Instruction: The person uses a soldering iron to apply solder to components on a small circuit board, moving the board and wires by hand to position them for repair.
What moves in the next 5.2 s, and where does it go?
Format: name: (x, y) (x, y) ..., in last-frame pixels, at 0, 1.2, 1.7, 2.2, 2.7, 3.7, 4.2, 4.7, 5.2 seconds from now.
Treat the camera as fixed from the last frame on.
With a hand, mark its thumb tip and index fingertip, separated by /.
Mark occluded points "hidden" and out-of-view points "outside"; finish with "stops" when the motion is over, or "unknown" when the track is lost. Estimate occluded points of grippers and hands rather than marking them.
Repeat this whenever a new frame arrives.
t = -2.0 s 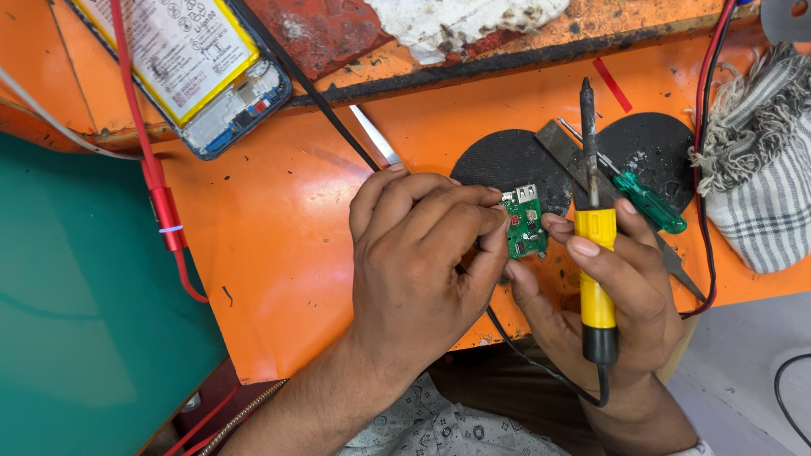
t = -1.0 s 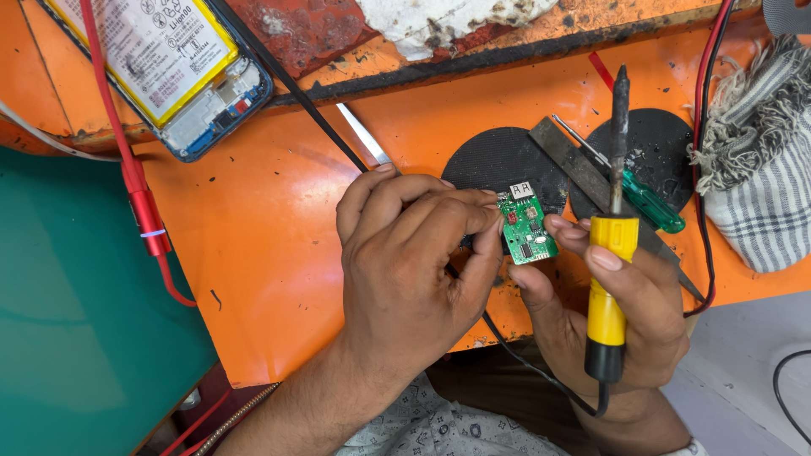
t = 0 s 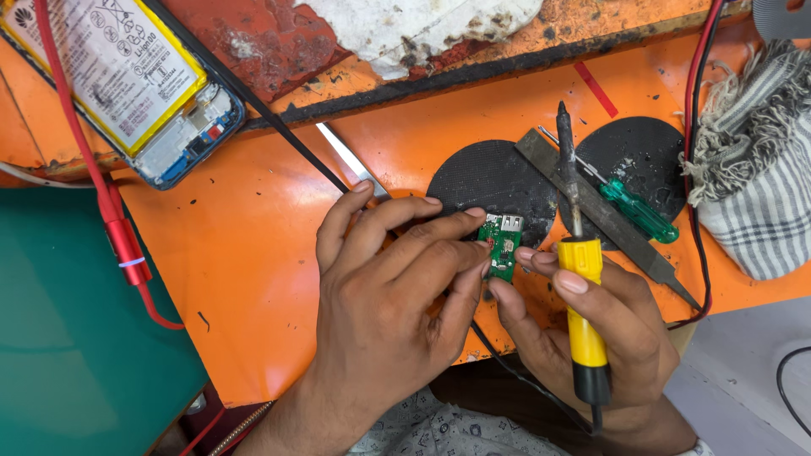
yellow-handled soldering iron: (580, 262) (592, 343) (604, 348) (609, 342) (650, 328) (636, 309) (660, 329) (677, 348) (692, 406)
small green circuit board: (499, 246) (498, 248) (500, 247) (497, 246) (495, 245) (528, 287) (494, 239) (504, 240) (504, 240)
left hand: (477, 265)/(476, 257) (476, 264)/(473, 252) (479, 258)/(475, 252) (504, 272)/(472, 226) (493, 261)/(484, 226) (521, 318)/(504, 242) (499, 254)/(500, 211) (517, 209)/(508, 179) (507, 223)/(534, 188)
right hand: (500, 286)/(570, 272) (617, 348)/(633, 339) (580, 346)/(641, 346) (630, 374)/(653, 335) (657, 400)/(700, 342) (563, 320)/(656, 310) (655, 392)/(687, 331) (679, 394)/(735, 356) outside/(735, 415)

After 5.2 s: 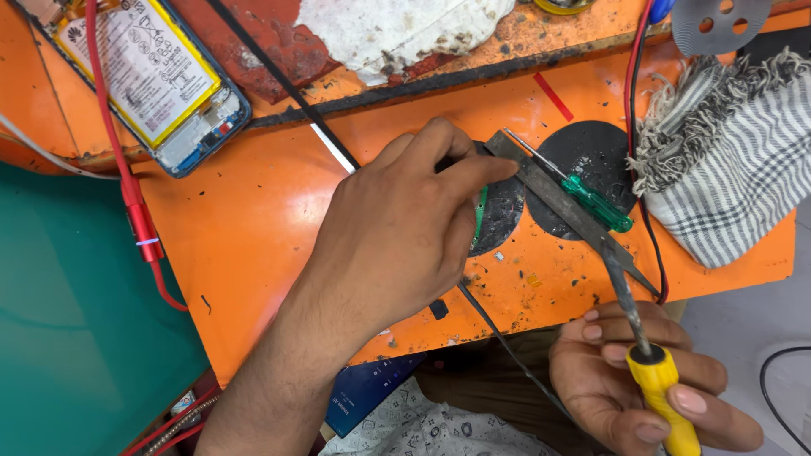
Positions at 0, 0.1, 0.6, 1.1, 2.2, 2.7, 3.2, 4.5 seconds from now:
yellow-handled soldering iron: (653, 371) (649, 367) (629, 350) (602, 320) (588, 302) (588, 304) (587, 300) (586, 297)
small green circuit board: (479, 215) (479, 200) (456, 222) (468, 214) (463, 210) (464, 209) (466, 206) (476, 212)
left hand: (477, 201)/(500, 170) (487, 203)/(500, 174) (483, 227)/(480, 212) (478, 228)/(464, 218) (456, 231)/(452, 218) (459, 235)/(452, 221) (458, 236)/(451, 223) (461, 241)/(461, 224)
right hand: (673, 420)/(691, 377) (667, 415)/(689, 380) (651, 392)/(672, 357) (628, 360)/(653, 324) (613, 342)/(601, 309) (615, 343)/(605, 308) (621, 341)/(604, 304) (617, 334)/(598, 303)

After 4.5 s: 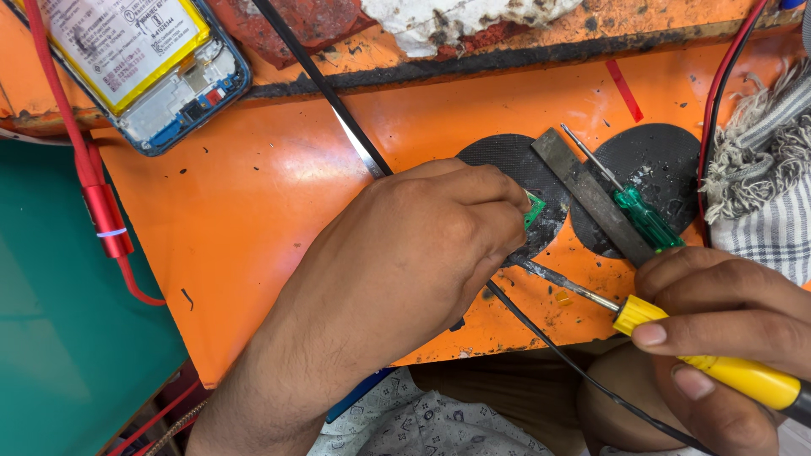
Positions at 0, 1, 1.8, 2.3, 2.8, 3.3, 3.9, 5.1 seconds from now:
left hand: (514, 250)/(513, 228) (502, 247)/(512, 237) (508, 251)/(510, 239) (509, 259)/(489, 260) (499, 253)/(491, 254) (505, 255)/(490, 245) (500, 245)/(491, 238) (506, 245)/(489, 235)
right hand: (673, 363)/(659, 330) (670, 364)/(659, 331) (681, 367)/(669, 324) (682, 361)/(674, 316) (680, 358)/(673, 314) (677, 356)/(671, 310) (679, 362)/(673, 314) (667, 356)/(662, 323)

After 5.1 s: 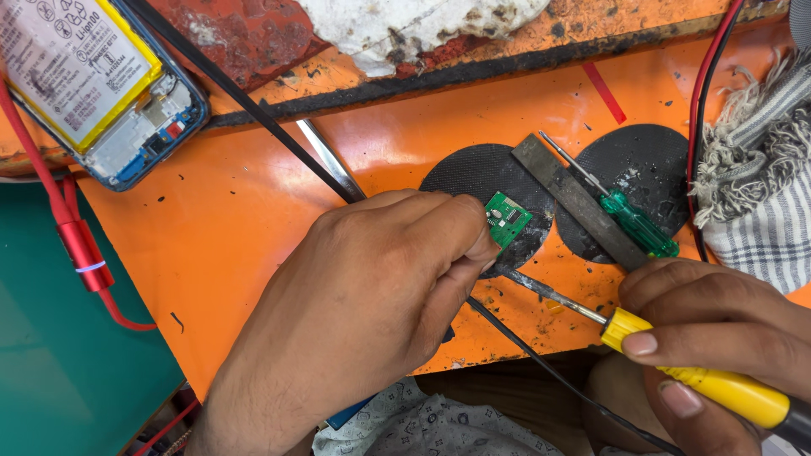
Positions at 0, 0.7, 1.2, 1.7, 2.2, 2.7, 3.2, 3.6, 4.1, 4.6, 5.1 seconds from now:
yellow-handled soldering iron: (629, 333) (696, 428) (625, 408) outside outside (687, 409) (627, 380) (617, 368) (611, 368) stops
left hand: (476, 264)/(456, 255) (508, 264)/(484, 252) (516, 275)/(498, 263) (529, 265)/(489, 262) (519, 280)/(500, 267) (507, 272)/(509, 259) (492, 272)/(494, 261) (488, 272)/(490, 260) (484, 265)/(491, 262) (479, 270)/(490, 261) (475, 269)/(484, 263)
right hand: (657, 372)/(649, 339) (645, 431)/(697, 451) (588, 405)/(608, 408) outside outside outside/(766, 397) (672, 428)/(673, 375) (657, 413)/(663, 366) (653, 412)/(659, 365) stops

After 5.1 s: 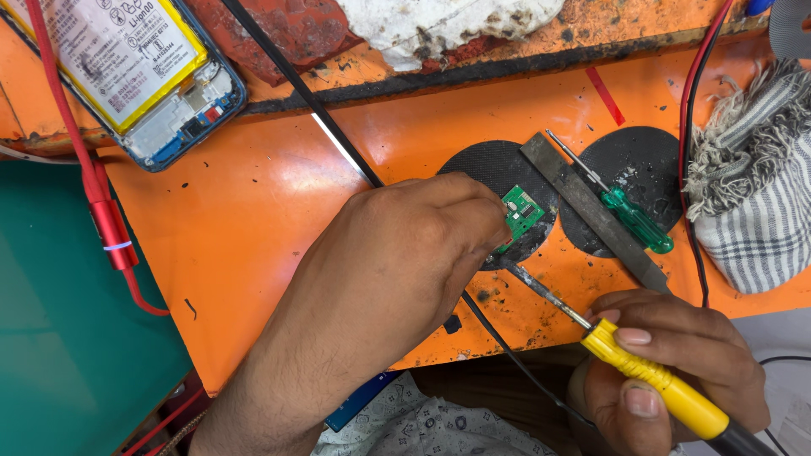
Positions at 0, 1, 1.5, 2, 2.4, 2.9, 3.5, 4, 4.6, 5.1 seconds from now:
yellow-handled soldering iron: (604, 341) (605, 341) (652, 347) outside outside outside (735, 303) (746, 286) (789, 291) (684, 208)
small green circuit board: (517, 217) (518, 217) (519, 216) (582, 221) (582, 221) (582, 221) (582, 221) (582, 221) (582, 221) (586, 251)
left hand: (484, 241)/(492, 236) (486, 240)/(497, 235) (496, 243)/(498, 227) (581, 260)/(577, 246) (602, 263)/(601, 242) (603, 275)/(604, 255) (622, 310)/(629, 245) (611, 316)/(609, 295) (607, 307)/(594, 291) (619, 271)/(610, 255)
right hand: (640, 379)/(648, 339) (642, 378)/(654, 338) (701, 392)/(708, 339) (798, 398)/outside (687, 307)/outside (630, 311)/(808, 358) (618, 299)/(725, 335) (629, 299)/(743, 322) (645, 296)/(777, 315) (571, 253)/(674, 251)

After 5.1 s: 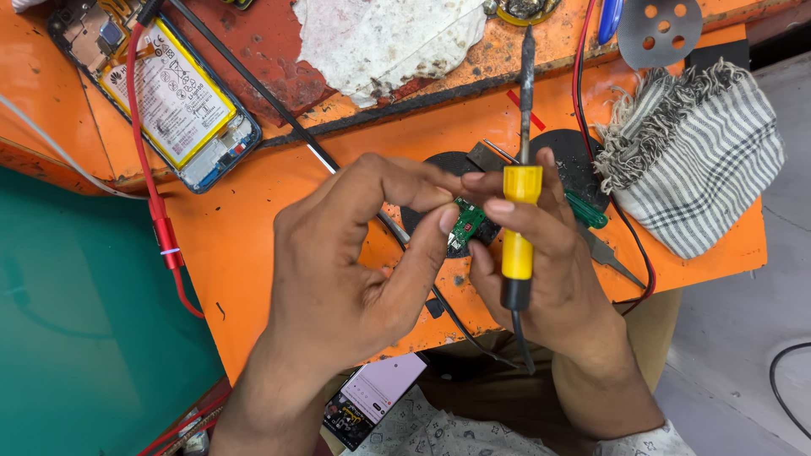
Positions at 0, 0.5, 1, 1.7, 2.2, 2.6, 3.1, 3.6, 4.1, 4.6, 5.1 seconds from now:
yellow-handled soldering iron: (522, 185) (507, 172) (561, 222) (535, 246) (542, 258) (527, 289) (532, 293) (520, 283) stops
small green circuit board: (465, 224) (458, 219) (456, 224) (450, 224) (448, 224) (445, 224) (437, 223) (433, 220) stops
left hand: (447, 217)/(431, 203) (422, 246)/(408, 242) (430, 235)/(422, 232) (457, 274)/(450, 269) (431, 244)/(424, 241) (420, 236)/(416, 228) (412, 233)/(408, 228) (406, 230)/(404, 224) stops
right hand: (474, 235)/(498, 207) (436, 234)/(476, 187) (495, 247)/(530, 227) (478, 264)/(516, 262) (507, 282)/(531, 266) (519, 336)/(556, 290) (536, 322)/(566, 286) (513, 301)/(557, 280) (516, 298)/(560, 278) (517, 301)/(550, 275) (518, 299)/(549, 269)

